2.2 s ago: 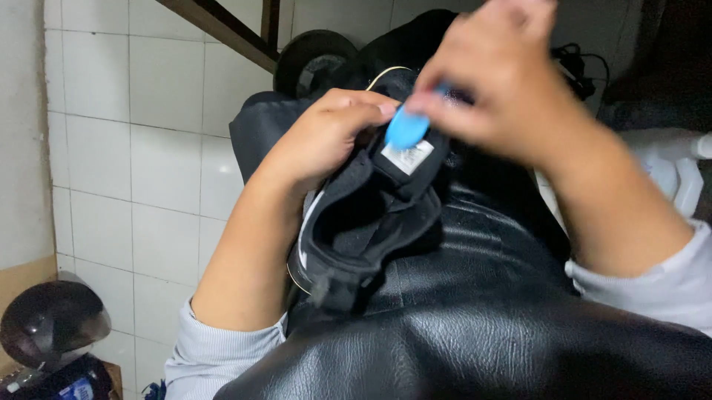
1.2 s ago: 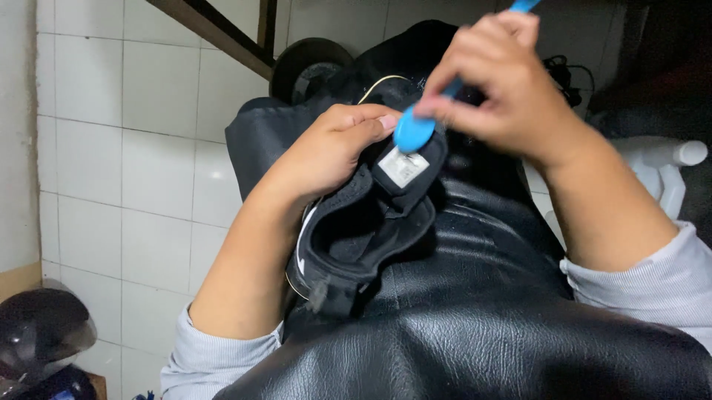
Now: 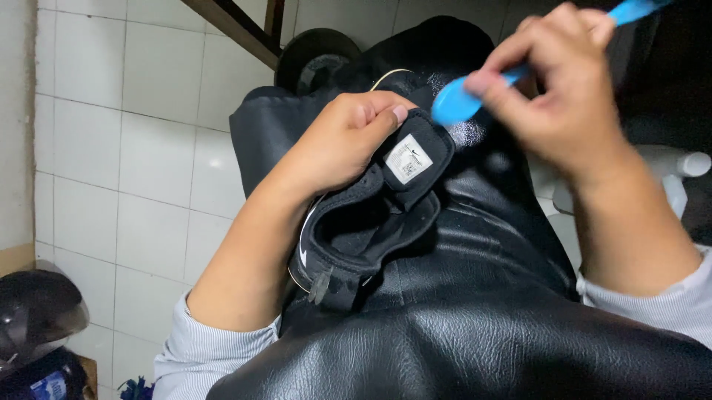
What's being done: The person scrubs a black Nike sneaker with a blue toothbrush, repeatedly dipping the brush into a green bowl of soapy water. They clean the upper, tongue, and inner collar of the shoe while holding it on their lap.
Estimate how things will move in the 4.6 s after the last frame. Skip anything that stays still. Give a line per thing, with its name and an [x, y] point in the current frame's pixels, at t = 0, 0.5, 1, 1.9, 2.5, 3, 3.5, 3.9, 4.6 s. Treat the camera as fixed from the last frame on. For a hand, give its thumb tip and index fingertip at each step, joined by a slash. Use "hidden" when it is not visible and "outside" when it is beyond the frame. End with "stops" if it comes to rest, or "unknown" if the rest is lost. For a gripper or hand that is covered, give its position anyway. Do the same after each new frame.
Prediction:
blue long-handled toothbrush: [545, 56] [506, 84] [571, 48] [525, 88] [547, 55] [490, 100] [544, 42] [530, 61] [543, 48]
left hand: [404, 112]/[425, 126] [408, 108]/[431, 122] [394, 108]/[417, 122] [404, 105]/[385, 127] [407, 104]/[399, 126] [415, 103]/[411, 120] [409, 106]/[404, 125] [413, 109]/[413, 126] [398, 116]/[374, 131]
right hand: [467, 82]/[490, 76] [439, 132]/[454, 119] [504, 61]/[524, 60] [443, 126]/[461, 126] [463, 89]/[482, 85] [407, 185]/[416, 168] [469, 69]/[485, 67] [469, 84]/[483, 84] [462, 78]/[479, 77]

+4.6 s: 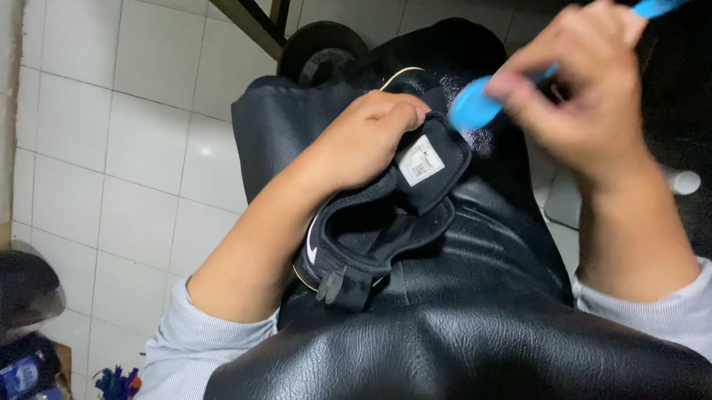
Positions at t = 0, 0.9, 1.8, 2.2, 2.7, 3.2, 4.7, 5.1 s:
black Nike sneaker: [380, 200] [380, 199] [377, 196] [379, 187] [393, 170] [415, 140] outside outside
blue long-handled toothbrush: [570, 58] [564, 36] [516, 89] [534, 154] [538, 158] [527, 146] hidden hidden
left hand: [416, 115]/[392, 129] [412, 118]/[425, 141] [418, 107]/[432, 126] [432, 94]/[453, 118] [408, 186]/[379, 150] [428, 147]/[383, 188] outside unknown
right hand: [484, 81]/[501, 82] [483, 59]/[502, 57] [429, 140]/[443, 131] [428, 173]/[499, 179] [443, 166]/[471, 188] [422, 165]/[453, 172] unknown

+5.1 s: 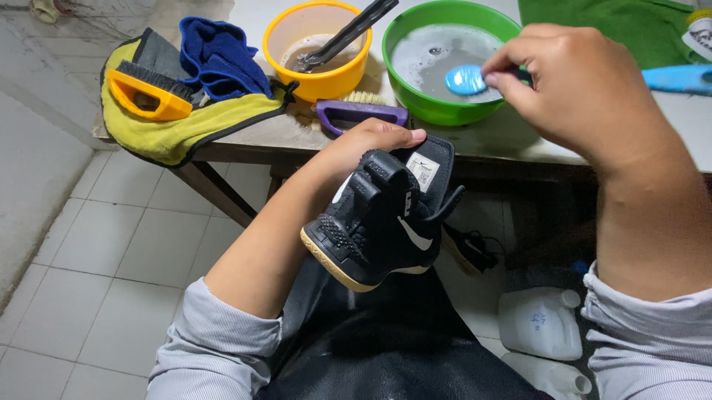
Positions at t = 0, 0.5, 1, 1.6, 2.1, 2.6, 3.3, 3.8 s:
black Nike sneaker: [385, 214] [392, 216] [383, 225] [359, 318] [359, 325] [364, 285] [367, 319] [368, 333]
blue long-handled toothbrush: [595, 79] [597, 90] [587, 95] [447, 244] [483, 234] [519, 190] [488, 233] [487, 221]
left hand: [423, 133]/[430, 150] [433, 135]/[417, 159] [429, 146]/[438, 161] [405, 254]/[370, 259] [399, 260]/[370, 273] [415, 191]/[391, 214] [400, 251]/[394, 269] [407, 262]/[382, 279]
right hand: [494, 80]/[494, 79] [495, 74]/[492, 69] [496, 79]/[497, 72] [398, 291]/[392, 294] [433, 256]/[434, 253] [438, 232]/[432, 225] [436, 251]/[437, 251] [447, 239]/[449, 239]

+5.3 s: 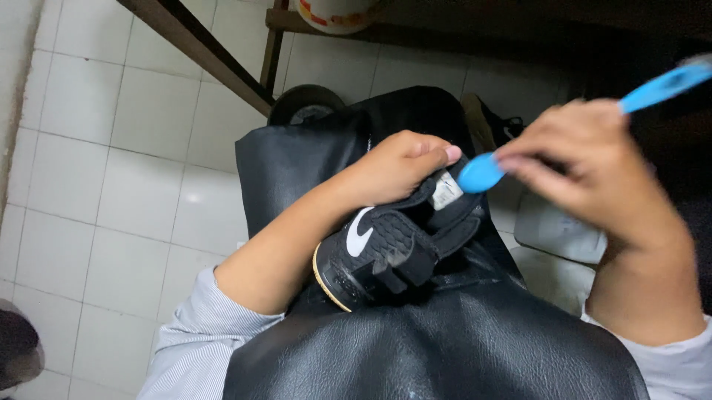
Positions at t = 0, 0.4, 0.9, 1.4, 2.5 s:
black Nike sneaker: [395, 236] [394, 224] [416, 129] [475, 8] [158, 74]
blue long-handled toothbrush: [590, 122] [656, 96] hidden outside outside
left hand: [457, 151]/[450, 178] [459, 125]/[437, 154] outside outside outside
right hand: [501, 168]/[500, 164] [543, 131]/[544, 123] unknown

